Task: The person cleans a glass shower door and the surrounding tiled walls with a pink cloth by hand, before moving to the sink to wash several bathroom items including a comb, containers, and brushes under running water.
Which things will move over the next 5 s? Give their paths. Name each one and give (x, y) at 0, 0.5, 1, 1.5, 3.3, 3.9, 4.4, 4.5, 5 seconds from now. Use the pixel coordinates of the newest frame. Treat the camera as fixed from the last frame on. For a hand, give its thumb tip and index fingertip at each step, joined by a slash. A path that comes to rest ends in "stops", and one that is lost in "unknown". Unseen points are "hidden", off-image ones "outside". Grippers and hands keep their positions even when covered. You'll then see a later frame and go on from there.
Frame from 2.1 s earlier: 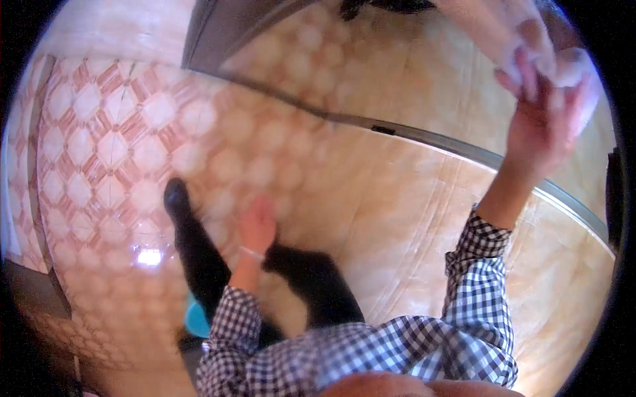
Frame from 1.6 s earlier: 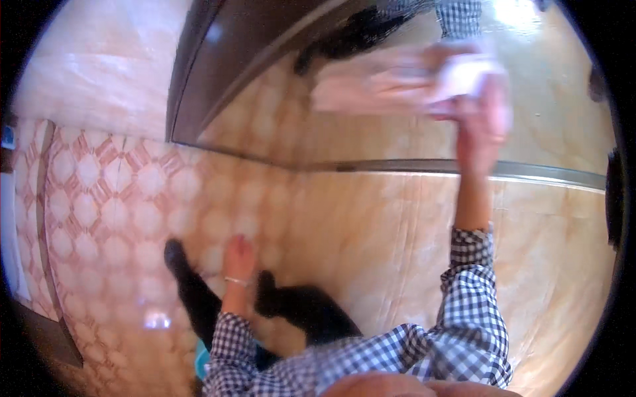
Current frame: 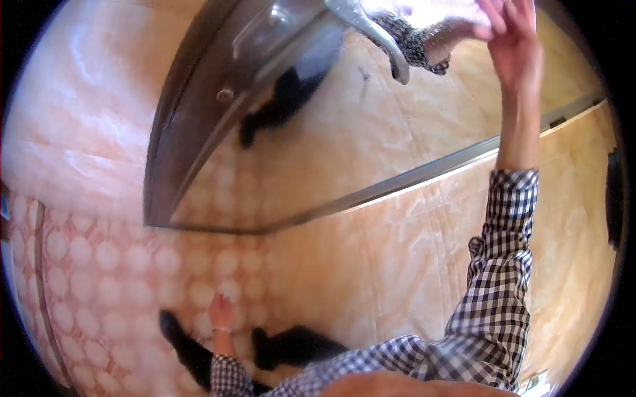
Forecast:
pink cloth: (452, 12) (292, 120) (437, 27) (434, 95) hidden (349, 11) (353, 138) (354, 108) (350, 82)
left hand: (229, 294)/(225, 291) (231, 292)/(228, 287) (227, 296)/(223, 291) (225, 296)/(220, 292) (248, 297)/(246, 293) (239, 260)/(238, 254) (221, 262)/(221, 254) (212, 285)/(212, 280) (221, 270)/(220, 265)
right hand: (518, 6)/outside (323, 111)/(310, 100) (480, 35)/(462, 5) (487, 76)/(476, 55) outside (384, 4)/(367, 0) (327, 127)/(318, 130) (355, 88)/(341, 89) (391, 62)/(382, 63)

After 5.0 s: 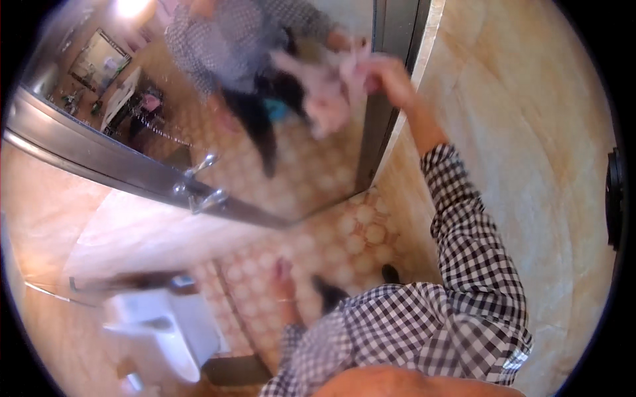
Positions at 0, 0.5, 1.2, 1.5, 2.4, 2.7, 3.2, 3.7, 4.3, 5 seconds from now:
pink cloth: (338, 91) (340, 34) (353, 109) (317, 150) (285, 192) (272, 188) (314, 191) (280, 100) (197, 166) (156, 188)
left hand: (285, 264)/(283, 259) (277, 277)/(274, 272) (289, 236)/(289, 230) (297, 202)/(286, 191) (242, 202)/(247, 198) (255, 209)/(238, 198) (298, 208)/(298, 205) (277, 211)/(261, 199) (283, 280)/(279, 276) (302, 285)/(300, 282)
right hand: (366, 62)/(359, 65) outside (385, 76)/(362, 79) (334, 113)/(315, 115) (316, 153)/(319, 156) (288, 154)/(292, 158) (329, 170)/(330, 162) (301, 75)/(282, 65) (213, 164)/(198, 172) (167, 177)/(165, 178)

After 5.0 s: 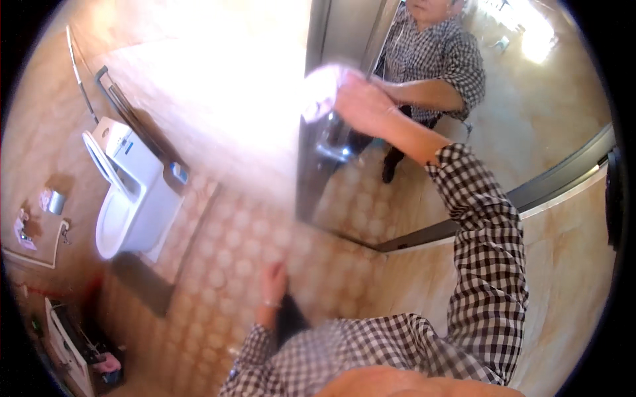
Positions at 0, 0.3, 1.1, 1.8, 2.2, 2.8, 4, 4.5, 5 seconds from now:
pink cloth: (326, 91) hidden hidden hidden hidden (465, 123) (489, 117) (457, 142) (501, 115)
left hand: (283, 268)/(282, 264) (275, 264)/(274, 261) (274, 205)/(272, 196) (316, 241)/(317, 234) (346, 261)/(345, 258) (472, 163)/(475, 158) (479, 122)/(488, 118) (448, 155)/(452, 147) (481, 127)/(486, 126)
right hand: (346, 101)/(339, 98) outside (529, 144)/(544, 142) unknown

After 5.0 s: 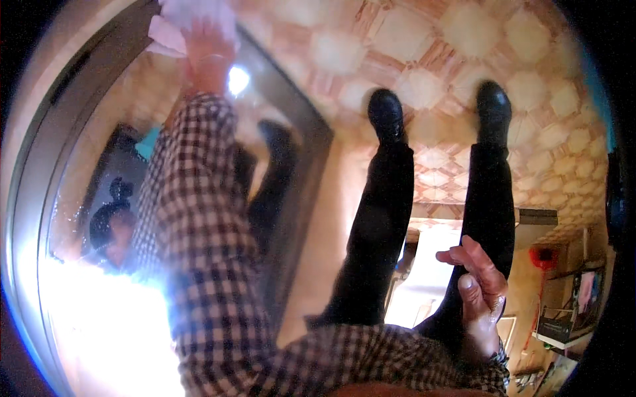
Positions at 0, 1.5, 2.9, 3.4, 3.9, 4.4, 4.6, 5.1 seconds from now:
pink cloth: (197, 18) (291, 113) (29, 238) (120, 64) (74, 318) (152, 150) (248, 218) (94, 234)
left hand: (237, 42)/(232, 26) (297, 103)/(311, 96) (40, 216)/(23, 228) (145, 74)/(125, 60) (93, 313)/(76, 315) (180, 165)/(161, 152) (243, 211)/(231, 201) (116, 209)/(101, 201)
right hand: (466, 282)/(467, 237) (456, 277)/(456, 242) (433, 190)/(431, 168) (449, 196)/(448, 174) (449, 144)/(445, 128) (449, 140)/(447, 127) (449, 126)/(445, 113) (476, 129)/(475, 115)

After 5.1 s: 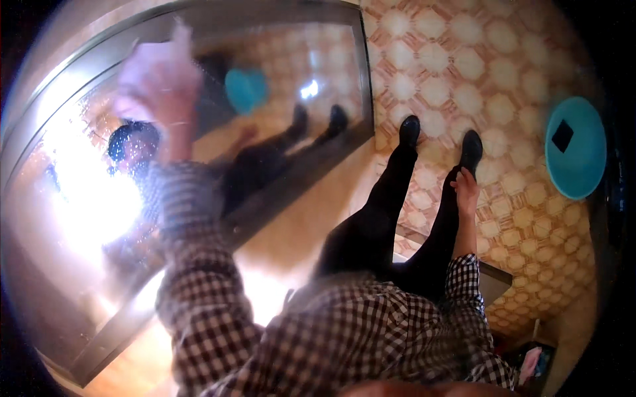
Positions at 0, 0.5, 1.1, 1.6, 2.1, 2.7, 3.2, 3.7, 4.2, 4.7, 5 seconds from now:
pink cloth: (154, 74) (202, 162) (243, 107) (296, 172) (323, 222) (326, 157) (293, 172) (219, 148) (177, 168) (165, 166) (172, 140)
left hand: (189, 73)/(183, 59) (225, 147)/(210, 133) (264, 122)/(262, 105) (317, 156)/(311, 149) (365, 171)/(361, 166) (322, 148)/(318, 146) (297, 164)/(298, 181) (242, 119)/(245, 117) (160, 164)/(153, 154) (147, 157)/(151, 150) (164, 144)/(155, 136)
right hand: (460, 174)/(462, 167) (487, 182)/(489, 174) (483, 153)/(484, 142) (459, 166)/(459, 160) (458, 168)/(455, 163) (507, 179)/(506, 173) (553, 259)/(551, 252) (567, 123)/(564, 112) unknown

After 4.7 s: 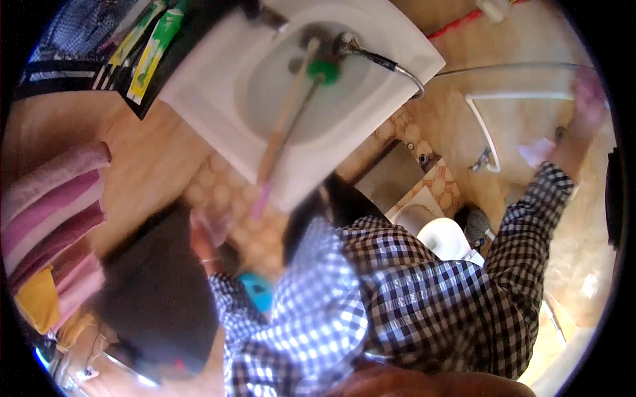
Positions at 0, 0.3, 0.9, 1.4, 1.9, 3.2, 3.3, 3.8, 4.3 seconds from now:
pink cloth: (211, 223) (215, 205) (223, 231) (219, 163) (296, 106) (257, 133) (257, 133) (257, 133) (306, 120)
pair of long-handled cleaning brushes: (290, 117) (290, 117) (302, 109) (364, 81) (356, 52) (350, 64) (354, 63) (272, 41) (285, 29)
left hand: (197, 216)/(200, 212) (210, 208)/(203, 202) (217, 227)/(209, 220) (221, 169)/(216, 155) (293, 109)/(279, 100) (295, 112)/(290, 96) (309, 111)/(305, 95) (225, 94)/(213, 74) (298, 109)/(289, 101)
right hand: (578, 69)/(565, 48) (346, 93)/(355, 87) (331, 72)/(323, 73) (385, 51)/(383, 50) (365, 34)/(366, 33) (327, 76)/(330, 77) (326, 77)/(329, 78) (318, 34)/(316, 29) (333, 65)/(338, 57)

